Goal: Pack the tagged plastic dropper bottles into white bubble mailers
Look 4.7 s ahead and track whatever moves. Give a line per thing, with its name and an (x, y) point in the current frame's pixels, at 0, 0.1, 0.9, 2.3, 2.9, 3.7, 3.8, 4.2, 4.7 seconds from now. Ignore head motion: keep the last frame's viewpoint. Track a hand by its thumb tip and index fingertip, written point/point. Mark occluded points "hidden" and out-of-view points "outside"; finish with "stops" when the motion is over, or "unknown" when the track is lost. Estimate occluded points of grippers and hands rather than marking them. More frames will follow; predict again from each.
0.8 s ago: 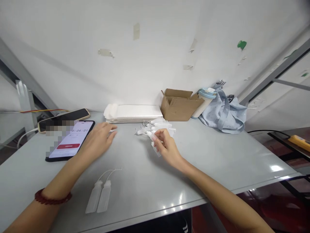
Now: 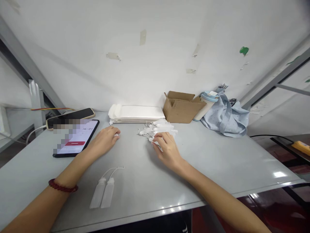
translucent plastic dropper bottle: (156, 144) (157, 145) (155, 150) stops
translucent plastic dropper bottle: (108, 193) (108, 193) (116, 192) (147, 155) (150, 156) (153, 155) (153, 155) (150, 148) (149, 149)
small white nozzle cap: (117, 135) (117, 135) (126, 136) (141, 151) (145, 153) (145, 150) (146, 150) (142, 146) (143, 147)
left hand: (119, 135)/(120, 136) (119, 135)/(120, 135) (130, 137)/(130, 134) (143, 155)/(143, 156) (148, 153)/(145, 159) (147, 153)/(147, 156) (148, 152)/(148, 156) (146, 146)/(143, 154) (145, 149)/(142, 157)
right hand: (155, 142)/(152, 143) (154, 144)/(151, 145) (112, 202)/(120, 189) (145, 156)/(150, 155) (147, 153)/(152, 152) (149, 147)/(153, 151) (149, 147)/(154, 151) (148, 146)/(151, 146) (150, 143)/(157, 150)

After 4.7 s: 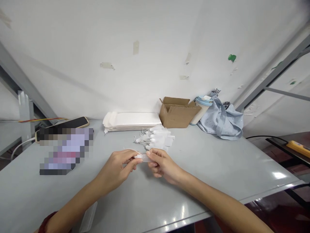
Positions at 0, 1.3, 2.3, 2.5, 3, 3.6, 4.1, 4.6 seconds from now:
translucent plastic dropper bottle: (146, 158) (151, 162) (152, 156) (151, 152) (136, 157) stops
translucent plastic dropper bottle: (89, 217) (89, 217) (89, 217) (89, 217) (89, 217) (100, 201) (146, 156) (146, 158)
small white nozzle cap: (139, 157) (145, 163) (145, 151) (140, 151) (131, 153) stops
small white nozzle cap: hidden hidden hidden hidden (109, 138) (109, 143) (128, 143) (137, 150)
left hand: (141, 159)/(138, 167) (144, 166)/(142, 170) (124, 143)/(125, 138) (106, 137)/(106, 131) (110, 139)/(114, 137) (110, 144)/(113, 143) (130, 140)/(131, 141) (139, 148)/(140, 147)
right hand: (146, 152)/(154, 159) (146, 148)/(155, 157) (152, 146)/(155, 149) (150, 150)/(150, 151) (117, 199)/(118, 190) (101, 212)/(103, 199) (143, 158)/(140, 152) (145, 156)/(141, 154)

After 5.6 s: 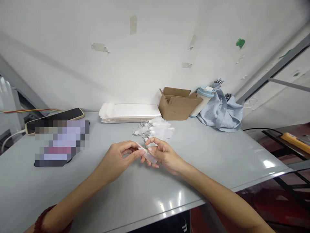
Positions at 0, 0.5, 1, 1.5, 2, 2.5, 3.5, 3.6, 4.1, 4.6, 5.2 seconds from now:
translucent plastic dropper bottle: (150, 156) (149, 155) (149, 155) (149, 152) (150, 154) (151, 160) (154, 143) (154, 143) (152, 149) stops
small white nozzle cap: (142, 150) (142, 151) (141, 150) (142, 150) (143, 153) (145, 161) (148, 140) (148, 140) (148, 142) (146, 145) (146, 146)
left hand: (145, 150)/(145, 155) (145, 150)/(143, 155) (143, 150)/(145, 150) (143, 151)/(141, 158) (143, 154)/(144, 156) (147, 162)/(141, 169) (138, 154)/(141, 150) (139, 152)/(140, 148) (138, 142)/(136, 149) (140, 143)/(140, 149) (140, 143)/(140, 150)
right hand: (147, 147)/(147, 146) (146, 148)/(144, 149) (149, 147)/(149, 160) (150, 145)/(150, 156) (150, 143)/(157, 157) (145, 146)/(155, 158) (154, 134)/(151, 146) (153, 135)/(152, 147) (151, 139)/(156, 149) (149, 143)/(152, 152) (149, 143)/(153, 153)

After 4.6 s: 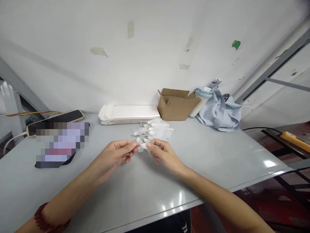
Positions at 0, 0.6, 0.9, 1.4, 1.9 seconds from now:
left hand: (138, 144)/(139, 150) (138, 143)/(138, 150) (139, 144)/(137, 152) (138, 144)/(137, 152) (139, 147)/(135, 156)

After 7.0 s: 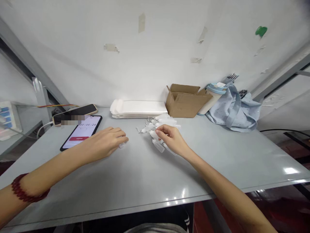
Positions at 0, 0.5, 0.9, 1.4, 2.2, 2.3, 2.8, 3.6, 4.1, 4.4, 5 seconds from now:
translucent plastic dropper bottle: (122, 144) (117, 135) stops
translucent plastic dropper bottle: (156, 135) (151, 134) (149, 136) (151, 136) (150, 135) (150, 134) (149, 136) (149, 144) (144, 138) (132, 136) (131, 132)
left hand: (120, 142)/(126, 143) (136, 137)/(138, 138) (138, 140)/(139, 143) (138, 137)/(136, 144) (138, 137)/(138, 145) (138, 137)/(138, 145) (138, 137)/(138, 144) (138, 144)/(137, 151) (134, 138)/(134, 142) (124, 132)/(125, 133) (132, 139)/(137, 137)
right hand: (156, 130)/(156, 135) (155, 133)/(153, 137) (155, 135)/(152, 138) (156, 133)/(154, 138) (155, 132)/(153, 138) (155, 132)/(153, 138) (154, 134)/(152, 139) (148, 144)/(149, 149) (146, 145)/(146, 138) (147, 134)/(144, 131) (148, 125)/(143, 124)

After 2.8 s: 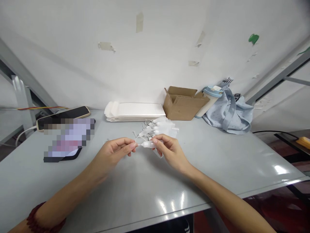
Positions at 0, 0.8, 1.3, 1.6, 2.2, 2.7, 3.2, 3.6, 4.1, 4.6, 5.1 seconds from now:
translucent plastic dropper bottle: (149, 145) (149, 154) (144, 147) (129, 143) (128, 139) (126, 135) stops
translucent plastic dropper bottle: hidden hidden hidden hidden (146, 129) (155, 143) (153, 147) (152, 149) (152, 149) (151, 151) (149, 154)
left hand: (135, 144)/(136, 151) (135, 152)/(135, 159) (131, 145)/(131, 148) (120, 137)/(120, 139) (129, 145)/(134, 142) (132, 146)/(136, 141) (136, 148)/(139, 149) (138, 152)/(142, 154) (138, 152)/(142, 154) (138, 154)/(143, 157) (139, 157)/(145, 161)
right hand: (153, 140)/(151, 145) (147, 152)/(148, 156) (144, 152)/(144, 144) (145, 139)/(142, 136) (145, 130)/(140, 129) (156, 145)/(151, 141) (155, 149)/(148, 146) (155, 151)/(147, 147) (155, 152)/(147, 147) (157, 153)/(146, 150) (156, 157)/(144, 154)

